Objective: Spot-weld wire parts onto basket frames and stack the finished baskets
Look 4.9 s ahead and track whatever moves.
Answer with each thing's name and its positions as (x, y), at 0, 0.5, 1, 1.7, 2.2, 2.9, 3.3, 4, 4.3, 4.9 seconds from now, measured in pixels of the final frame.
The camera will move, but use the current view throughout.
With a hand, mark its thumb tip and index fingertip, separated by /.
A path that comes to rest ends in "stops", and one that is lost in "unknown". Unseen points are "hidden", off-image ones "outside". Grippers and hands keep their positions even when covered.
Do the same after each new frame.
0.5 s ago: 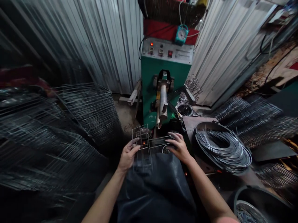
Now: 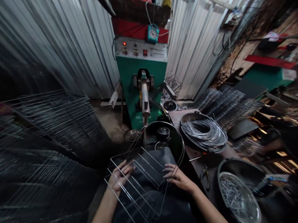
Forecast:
wire basket frame with arched handle: (143, 173) (146, 154) (144, 149) (143, 136) (145, 135) (144, 137) (146, 135) (143, 133) (144, 132) (142, 138)
left hand: (126, 163)/(131, 157) (122, 166)/(131, 168) (141, 146)/(134, 139) (140, 132)/(136, 128) (140, 129)/(138, 126) (140, 128)/(138, 126) (140, 129)/(137, 128) (139, 126)/(136, 125) (139, 125)/(136, 124) (132, 135)/(130, 131)
right hand: (168, 181)/(163, 177) (164, 162)/(160, 165) (159, 147)/(158, 144) (151, 127)/(152, 129) (151, 126)/(152, 127) (153, 127)/(154, 125) (155, 127)/(158, 129) (152, 123)/(155, 125) (151, 122)/(155, 124) (165, 130)/(165, 126)

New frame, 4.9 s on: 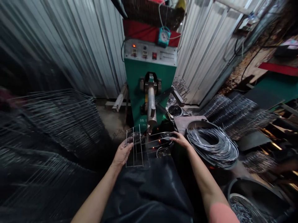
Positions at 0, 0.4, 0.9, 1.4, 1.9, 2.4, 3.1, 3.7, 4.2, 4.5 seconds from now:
wire basket frame with arched handle: (144, 146) (136, 157) (135, 167) (139, 171) (141, 190) (148, 198) (149, 188) (149, 185) stops
left hand: (134, 143)/(132, 138) (117, 158)/(117, 150) (115, 163)/(117, 156) (115, 164)/(118, 158) (136, 162)/(141, 149) (141, 141)/(141, 135) (143, 138)/(146, 136) (143, 135)/(146, 135) stops
right hand: (169, 138)/(169, 134) (177, 143)/(174, 138) (179, 145)/(177, 141) (178, 146)/(175, 143) (148, 155)/(146, 150) (162, 137)/(158, 134) (159, 139)/(154, 135) (157, 135)/(154, 133) (157, 135)/(154, 134) (157, 135)/(157, 136)

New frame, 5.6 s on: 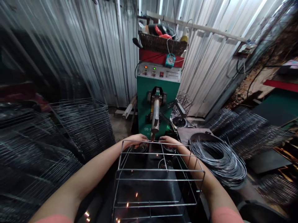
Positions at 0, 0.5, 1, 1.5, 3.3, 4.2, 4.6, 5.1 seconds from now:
wire basket frame with arched handle: (156, 178) (155, 179) (154, 185) (141, 209) (138, 192) (139, 183) (140, 176) (139, 167)
small wire piece: hidden hidden hidden hidden hidden (161, 162) (160, 155) (156, 147)
left hand: (149, 142)/(148, 144) (149, 142)/(147, 145) (149, 141)/(147, 145) (149, 149)/(147, 152) (133, 205)/(122, 195) (134, 194)/(122, 187) (132, 185)/(123, 177) (132, 173)/(124, 167)

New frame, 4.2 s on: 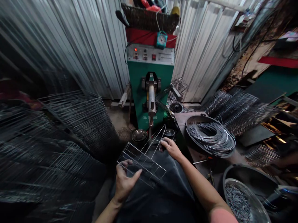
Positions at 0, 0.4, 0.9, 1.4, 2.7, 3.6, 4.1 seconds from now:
wire basket frame with arched handle: (143, 160) (143, 155) (141, 149) (141, 146) (139, 147) (138, 157) (136, 173)
small wire piece: (161, 142) (159, 137) (155, 130) (154, 128) hidden hidden hidden
left hand: (140, 169)/(128, 165) (137, 162)/(128, 158) (135, 154)/(128, 150) (135, 151)/(127, 149) (138, 149)/(128, 149) (129, 161)/(122, 157) (119, 176)/(127, 176)
right hand: (160, 141)/(162, 146) (159, 135)/(160, 140) (156, 130)/(156, 134) (155, 128)/(156, 131) (157, 147)/(156, 151) (153, 171)/(151, 167) (169, 183)/(167, 170)

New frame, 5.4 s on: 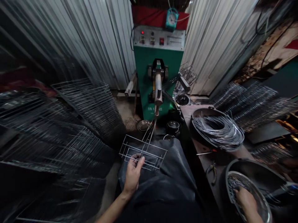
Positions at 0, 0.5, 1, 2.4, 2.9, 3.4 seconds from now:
wire basket frame with arched handle: (144, 151) (143, 149) (145, 143) (147, 142) (147, 135) (146, 134)
small wire piece: hidden hidden hidden (162, 122) (160, 117) (159, 116)
left hand: (144, 157)/(141, 154) (143, 154)/(141, 153) (145, 152)/(142, 151) (143, 146)/(142, 152) (143, 139)/(142, 144) (144, 135)/(143, 140)
right hand: (235, 188)/(235, 193) (234, 185)/(237, 187) (238, 195)/(239, 195) (163, 121)/(162, 126) (161, 116)/(161, 121) (161, 115)/(161, 119)

